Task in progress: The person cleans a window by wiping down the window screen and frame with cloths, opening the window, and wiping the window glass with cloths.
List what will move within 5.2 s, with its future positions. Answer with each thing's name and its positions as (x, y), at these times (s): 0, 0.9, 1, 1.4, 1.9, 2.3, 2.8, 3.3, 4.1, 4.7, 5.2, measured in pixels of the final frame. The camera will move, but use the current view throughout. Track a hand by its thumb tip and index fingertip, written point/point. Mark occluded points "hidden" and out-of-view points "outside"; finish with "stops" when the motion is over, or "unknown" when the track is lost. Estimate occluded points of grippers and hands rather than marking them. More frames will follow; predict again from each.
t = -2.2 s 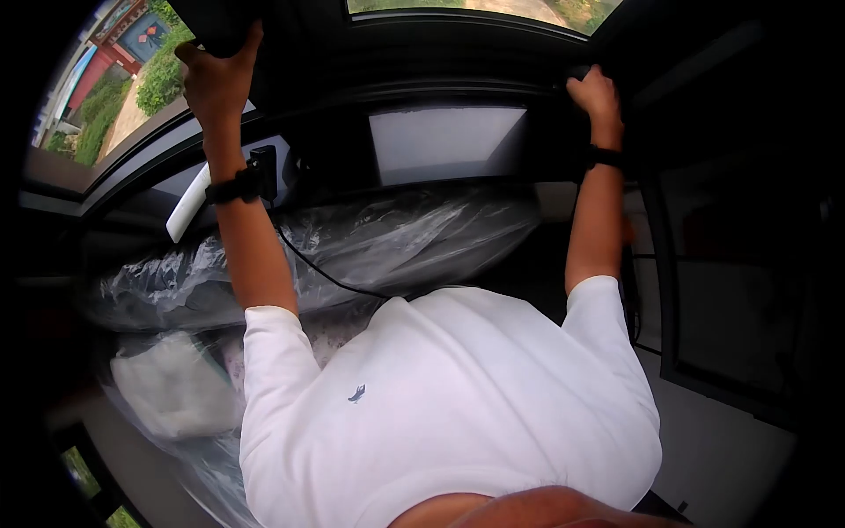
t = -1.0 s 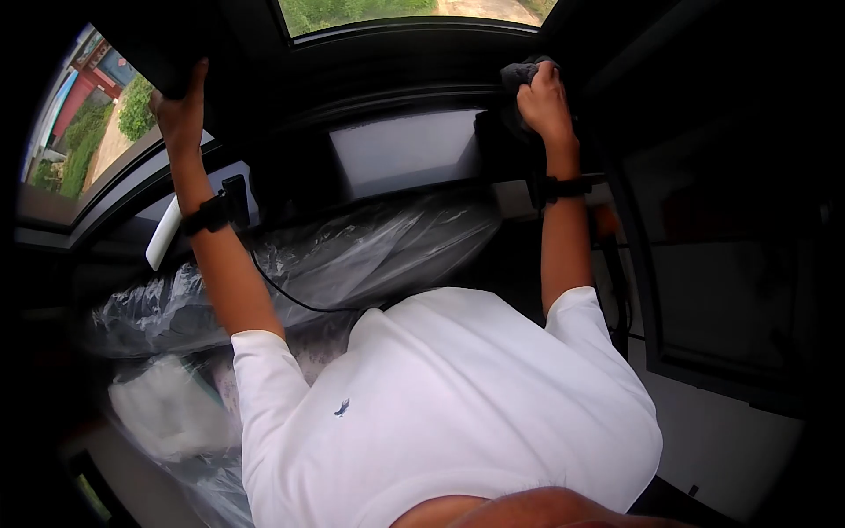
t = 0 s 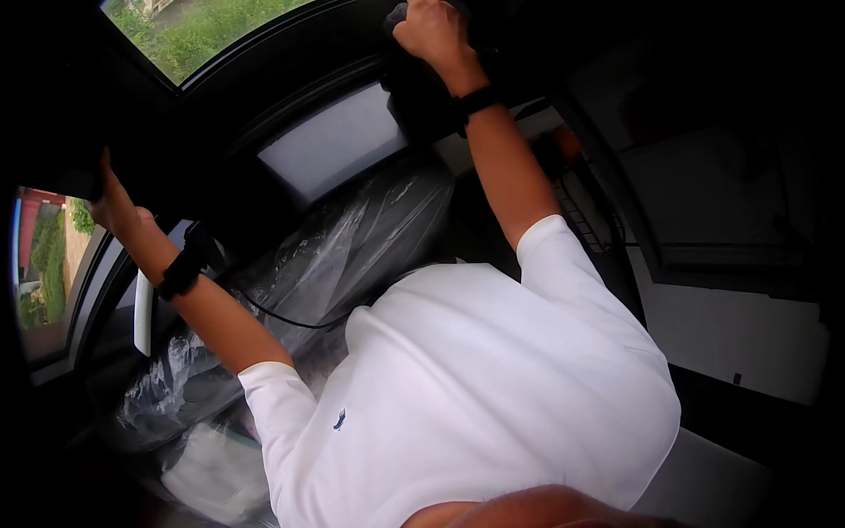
dark gray cleaning cloth: (416, 24) (379, 29) (340, 52) (380, 44) (376, 65) (416, 70) (420, 95) (458, 100) (471, 72) (426, 88) (441, 93)
left hand: (114, 143)/(98, 159) (107, 144)/(89, 180) (106, 147)/(88, 180) unknown
right hand: (410, 14)/(414, 7) (375, 41)/(365, 25) (354, 55)/(341, 36) (374, 58)/(359, 34) (381, 87)/(357, 50) (418, 92)/(399, 62) (394, 111)/(401, 84) (428, 106)/(436, 85) (455, 79)/(466, 65) (412, 113)/(412, 86) (418, 107)/(432, 85)

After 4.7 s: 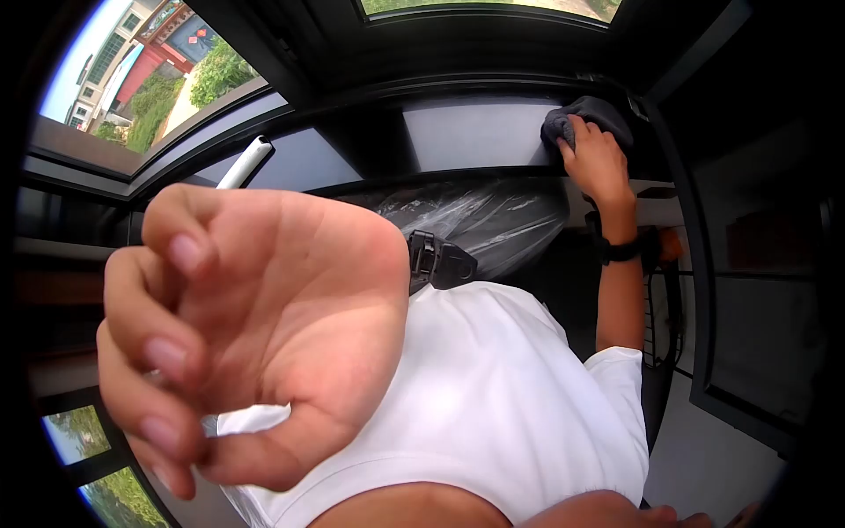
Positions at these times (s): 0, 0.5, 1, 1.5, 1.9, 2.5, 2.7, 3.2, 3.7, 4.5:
dark gray cleaning cloth: (584, 124) (594, 135) (610, 151) (598, 146) (667, 224) (690, 317) (688, 240) (703, 264) (668, 153) (676, 184)
left hand: (202, 443)/(219, 478) (496, 171)/(505, 149) (115, 443)/(97, 468) (138, 457)/(113, 474) (155, 382)/(128, 368) (266, 333)/(412, 239) (724, 241)/(755, 204) (685, 301)/(700, 274) (668, 184)/(655, 159) (670, 199)/(650, 189)
right hand: (564, 140)/(572, 117) (570, 137)/(589, 124) (594, 144)/(609, 136) (582, 144)/(592, 125) (663, 231)/(679, 219) (701, 307)/(715, 315) (690, 239)/(706, 241) (683, 261)/(702, 268) (656, 172)/(672, 159) (665, 194)/(680, 181)

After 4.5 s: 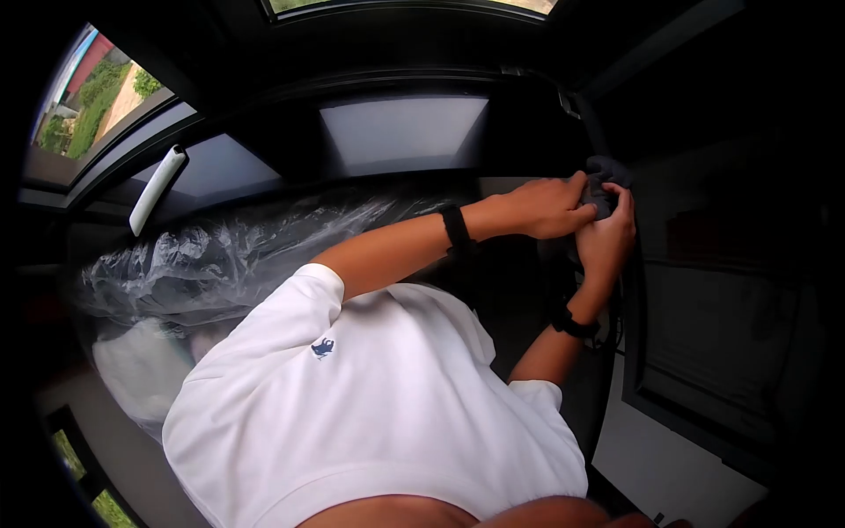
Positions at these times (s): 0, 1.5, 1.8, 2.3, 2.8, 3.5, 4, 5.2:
dark gray cleaning cloth: (601, 187) (400, 65) (491, 60) (438, 57) (355, 86) (364, 74) (309, 99) (292, 105)
right hand: (586, 199)/(606, 184) (404, 60)/(408, 42) (484, 55)/(498, 42) (430, 60)/(435, 37) (359, 81)/(360, 61) (368, 75)/(372, 52) (326, 77)/(327, 61) (262, 107)/(253, 97)

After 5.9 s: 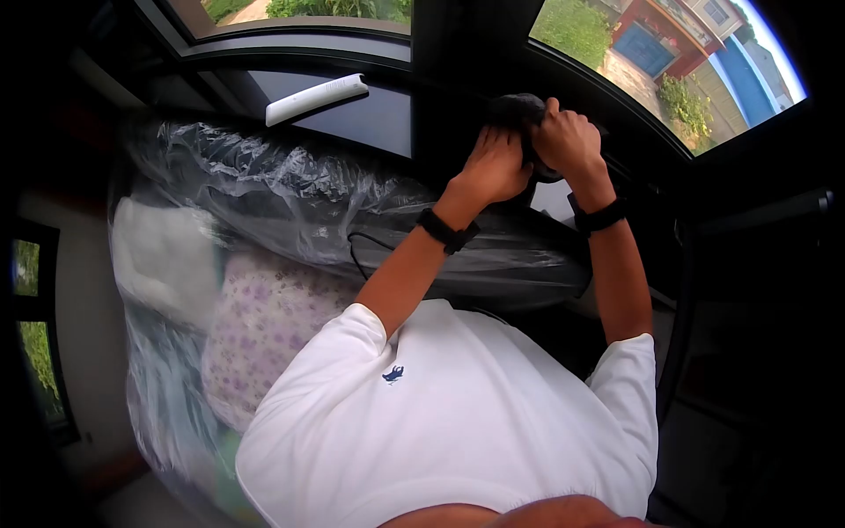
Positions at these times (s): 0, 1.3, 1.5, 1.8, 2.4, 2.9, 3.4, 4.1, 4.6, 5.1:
dark gray cleaning cloth: (524, 121) (506, 75) (506, 68) (612, 124) (566, 96) (563, 80) (685, 128) (556, 62) (648, 124) (686, 162)
left hand: (515, 150)/(508, 114) (510, 104)/(486, 87) (522, 107)/(506, 92) (622, 165)/(620, 155) (529, 105)/(515, 80) (550, 91)/(541, 72) (677, 165)/(674, 152) (527, 65)/(513, 46) (636, 125)/(628, 107) (691, 180)/(691, 166)
right hand: (520, 115)/(534, 102) (530, 114)/(529, 71) (542, 121)/(546, 81) (631, 169)/(650, 147) (588, 117)/(596, 73) (590, 136)/(603, 118) (702, 157)/(706, 144) (580, 111)/(585, 72) (650, 165)/(667, 151) (667, 219)/(699, 202)

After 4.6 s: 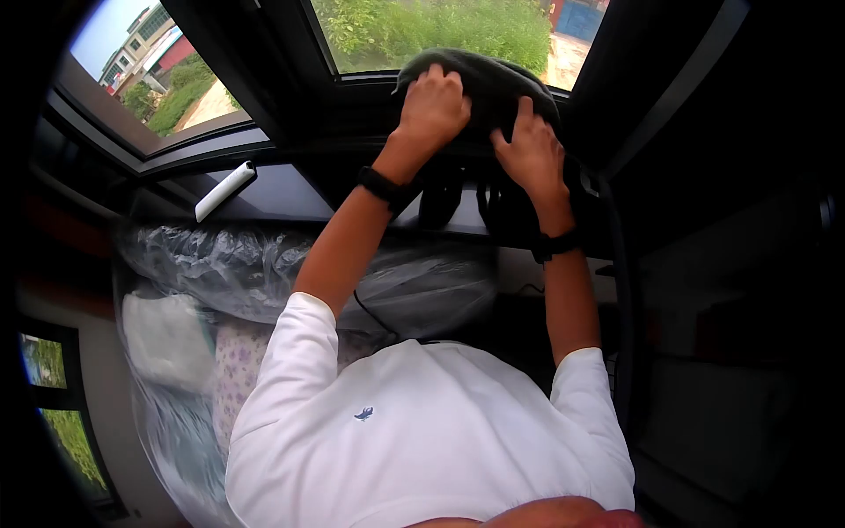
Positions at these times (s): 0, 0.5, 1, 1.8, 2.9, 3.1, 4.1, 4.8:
dark gray cleaning cloth: (482, 87) (562, 104) (445, 99) (378, 135) (354, 148) (354, 155) (346, 192) (447, 190)
left hand: (467, 95)/(454, 82) (577, 120)/(571, 105) (432, 99)/(425, 90) (362, 131)/(358, 126) (357, 129)/(336, 123) (347, 124)/(337, 119) (322, 161)/(308, 136) (451, 168)/(454, 150)
right hand: (502, 127)/(522, 103) (551, 175)/(585, 138) (456, 178)/(471, 143) (416, 225)/(430, 194) (357, 225)/(371, 187) (357, 225)/(368, 189) (370, 257)/(372, 218) (446, 240)/(466, 207)

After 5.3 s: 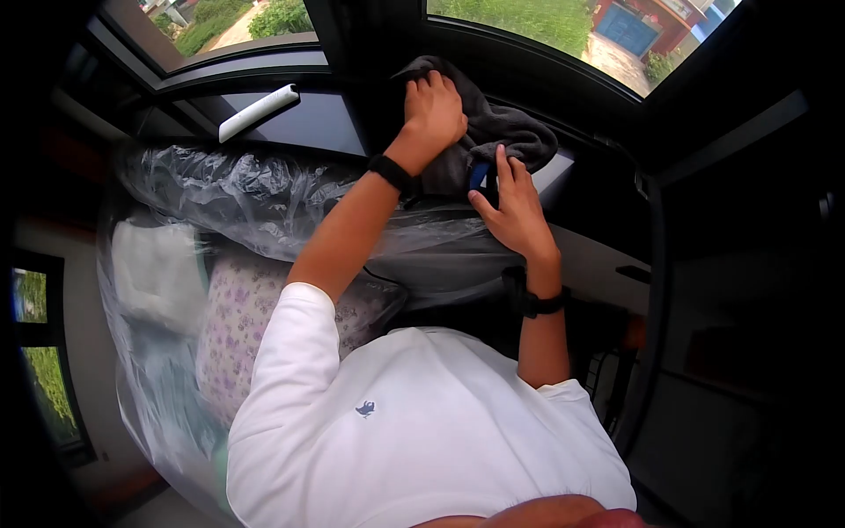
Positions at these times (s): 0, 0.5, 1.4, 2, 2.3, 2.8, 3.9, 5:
dark gray cleaning cloth: (475, 129) (478, 134) (598, 173) (520, 148) (550, 135) (558, 133) (605, 141) (606, 150)
left hand: (457, 111)/(439, 80) (447, 114)/(459, 92) (592, 140)/(594, 139) (494, 104)/(481, 93) (533, 109)/(529, 97) (551, 152)/(549, 114) (580, 161)/(591, 132) (590, 163)/(610, 135)
right hand: (478, 187)/(506, 146) (457, 206)/(480, 158) (577, 206)/(600, 204) (559, 180)/(554, 146) (581, 139)/(581, 123) (580, 148)/(580, 128) (630, 131)/(643, 133) (608, 141)/(642, 137)

